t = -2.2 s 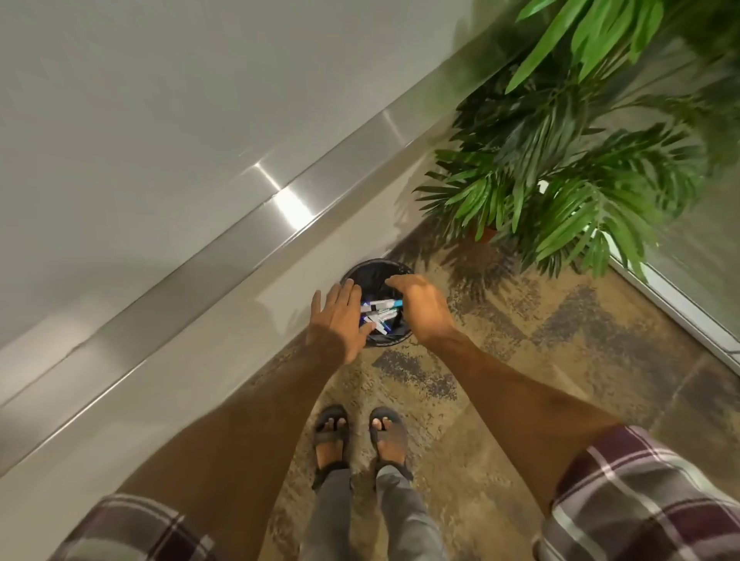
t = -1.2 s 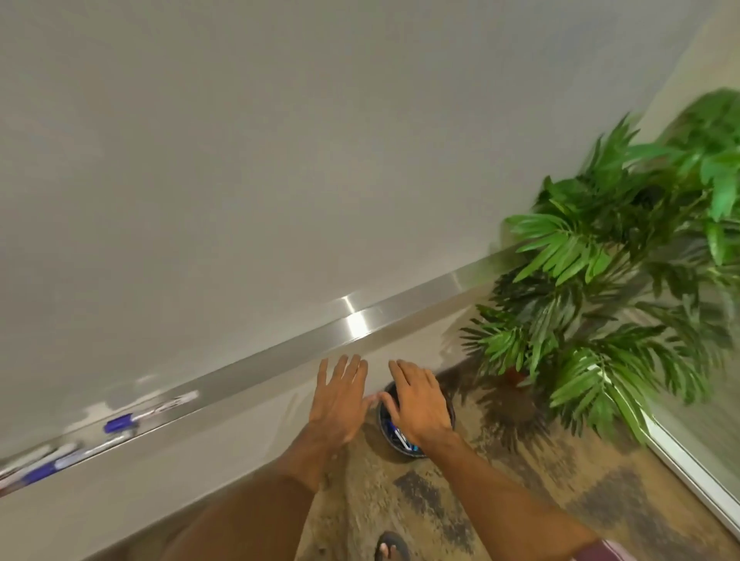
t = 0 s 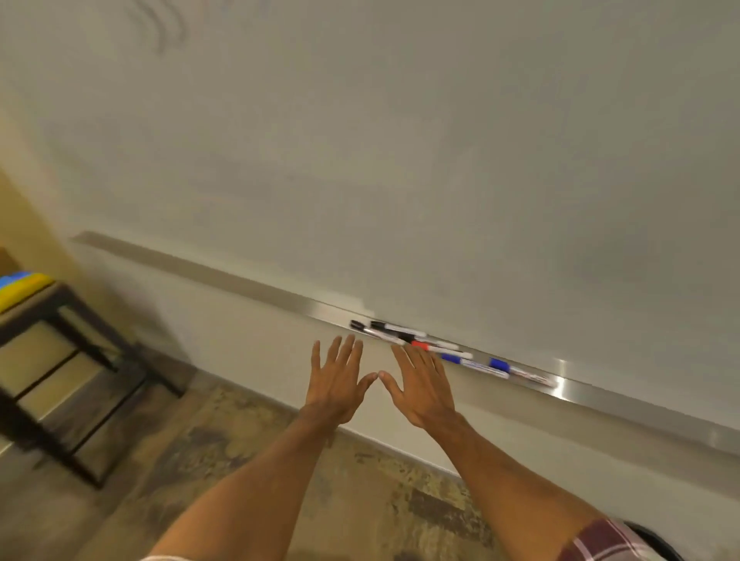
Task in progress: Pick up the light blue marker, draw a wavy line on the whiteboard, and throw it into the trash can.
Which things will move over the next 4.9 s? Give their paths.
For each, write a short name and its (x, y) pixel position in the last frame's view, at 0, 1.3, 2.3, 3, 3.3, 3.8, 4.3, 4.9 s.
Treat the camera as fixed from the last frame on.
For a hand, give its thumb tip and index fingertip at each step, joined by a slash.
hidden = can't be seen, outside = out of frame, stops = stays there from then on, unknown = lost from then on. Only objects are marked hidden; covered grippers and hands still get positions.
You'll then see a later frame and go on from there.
left hand: (377, 372)/(359, 336) (17, 303)/outside outside outside outside outside outside outside
right hand: (384, 370)/(395, 341) (26, 300)/(32, 277) outside outside outside outside outside outside

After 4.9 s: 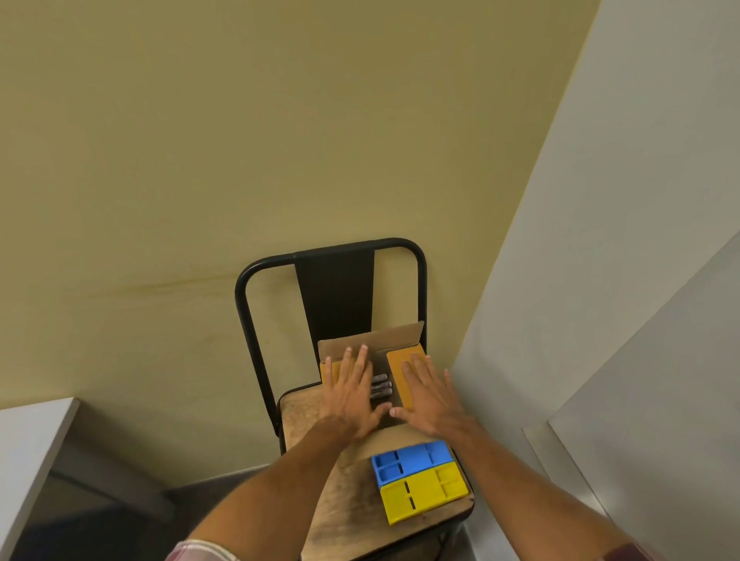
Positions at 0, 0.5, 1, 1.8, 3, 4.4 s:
bunch of new markers: (380, 385) (380, 385) (380, 385) (380, 385) (351, 386) (368, 383)
left hand: (392, 400)/(368, 357) (363, 394)/(350, 353) (297, 415)/(294, 382) (374, 397)/(361, 353) (354, 372)/(342, 332) (358, 362)/(342, 335)
right hand: (388, 408)/(404, 356) (425, 378)/(419, 345) (449, 397)/(455, 366) (396, 382)/(398, 348) (368, 403)/(360, 375) (379, 393)/(367, 369)

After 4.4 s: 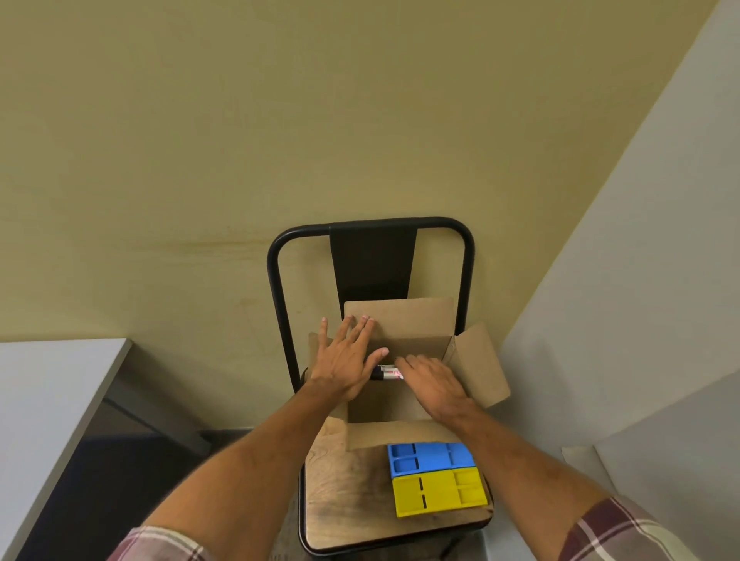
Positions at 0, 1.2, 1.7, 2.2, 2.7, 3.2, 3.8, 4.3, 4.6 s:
bunch of new markers: (390, 372) (536, 412) outside outside outside outside outside outside outside
left hand: (384, 347)/(372, 315) (521, 362)/(490, 390) (685, 518)/(622, 528) outside outside outside outside outside outside
right hand: (404, 382)/(395, 355) (650, 408)/(602, 389) outside outside outside outside outside outside outside

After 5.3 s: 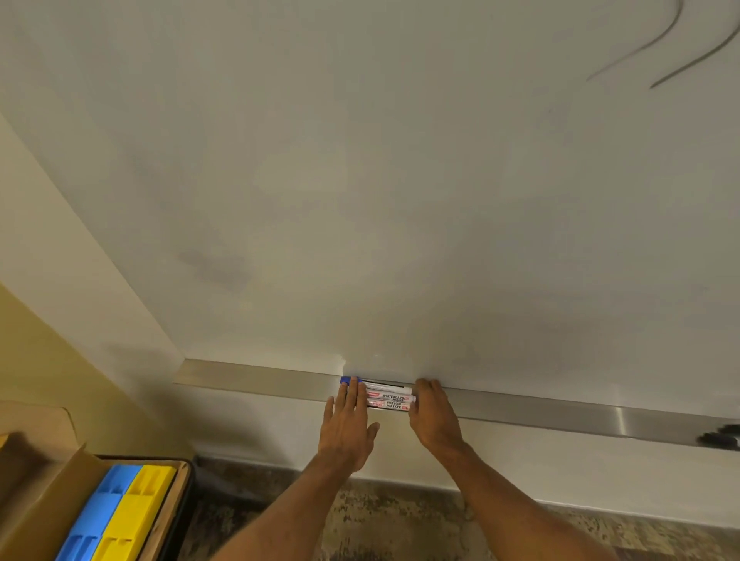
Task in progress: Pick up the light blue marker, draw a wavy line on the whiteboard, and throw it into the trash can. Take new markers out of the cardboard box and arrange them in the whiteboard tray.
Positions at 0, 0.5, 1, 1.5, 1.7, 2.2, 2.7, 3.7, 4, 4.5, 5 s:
black-capped marker: hidden outside outside outside outside outside outside (730, 430) (706, 435) (709, 435) (724, 428)
black-capped marker: hidden outside outside outside outside outside outside outside outside (713, 414) (705, 414)
left hand: (378, 417)/(360, 379) (408, 403)/(392, 364) (539, 442)/(513, 392) outside/(703, 439) outside outside outside/(720, 416) outside (704, 426)/(720, 427) (714, 424)/(719, 424) (729, 416)/(731, 408)
right hand: (410, 400)/(414, 384) (428, 402)/(446, 374) (560, 450)/(566, 418) outside outside outside outside outside outside outside/(731, 406) outside/(738, 400)

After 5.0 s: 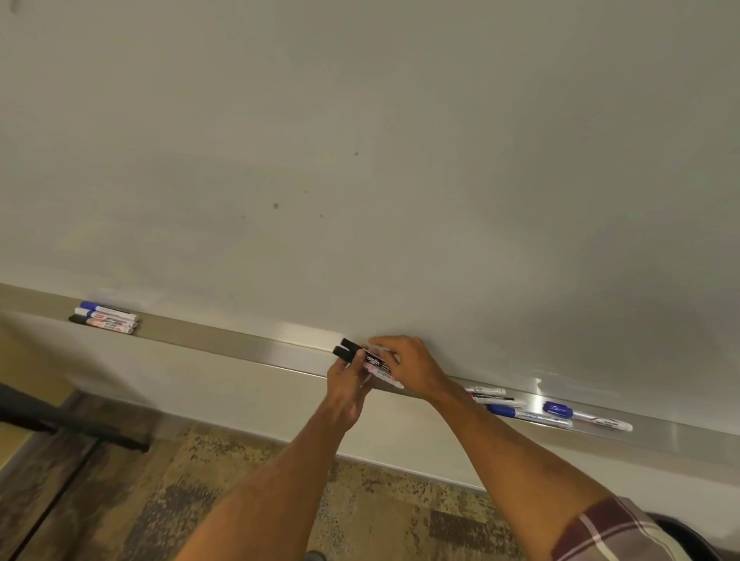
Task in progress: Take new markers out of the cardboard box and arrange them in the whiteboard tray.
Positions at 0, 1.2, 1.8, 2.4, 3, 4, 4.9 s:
black-capped marker: (369, 368) (386, 382) (366, 382) (185, 386) (83, 398) (139, 331) (163, 335)
black-capped marker: (370, 357) (390, 374) (367, 374) (194, 375) (95, 386) (147, 325) (169, 330)
black-capped marker: (483, 391) (412, 361) (356, 356) (199, 362) (101, 372) (152, 316) (175, 324)
left hand: (361, 354)/(370, 349) (379, 368)/(389, 367) (365, 369)/(363, 360) (176, 372)/(180, 368) (72, 387)/(81, 380) (131, 313)/(136, 314) (157, 352)/(158, 315)
right hand: (383, 351)/(372, 341) (418, 366)/(406, 359) (354, 348)/(340, 342) (244, 344)/(231, 358) (151, 348)/(137, 358) (170, 321)/(167, 314) (193, 331)/(193, 326)

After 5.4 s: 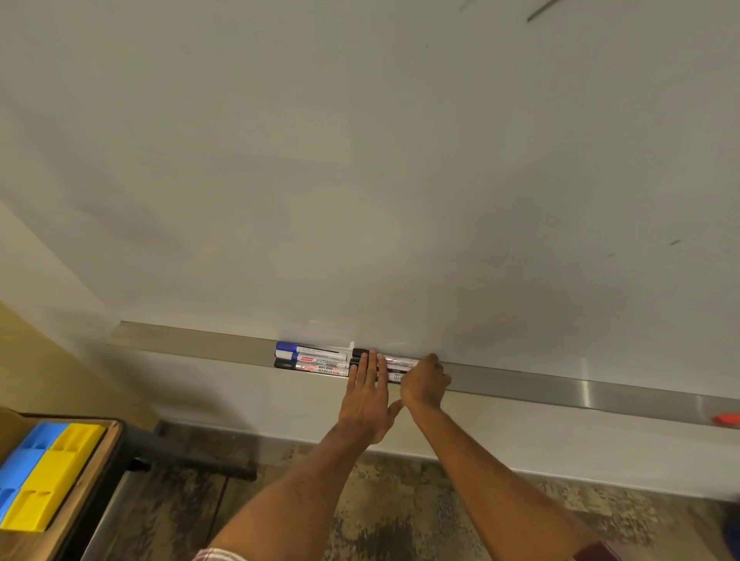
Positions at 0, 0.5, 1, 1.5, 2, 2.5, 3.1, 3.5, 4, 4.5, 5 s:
left hand: (402, 395)/(379, 352) (393, 388)/(376, 350) (391, 390)/(380, 353) (470, 389)/(459, 350) (644, 443)/(617, 392) outside outside outside outside outside outside
right hand: (416, 370)/(429, 361) (422, 380)/(422, 364) (423, 380)/(431, 361) (477, 394)/(503, 364) (657, 453)/(675, 422) outside outside outside outside outside outside

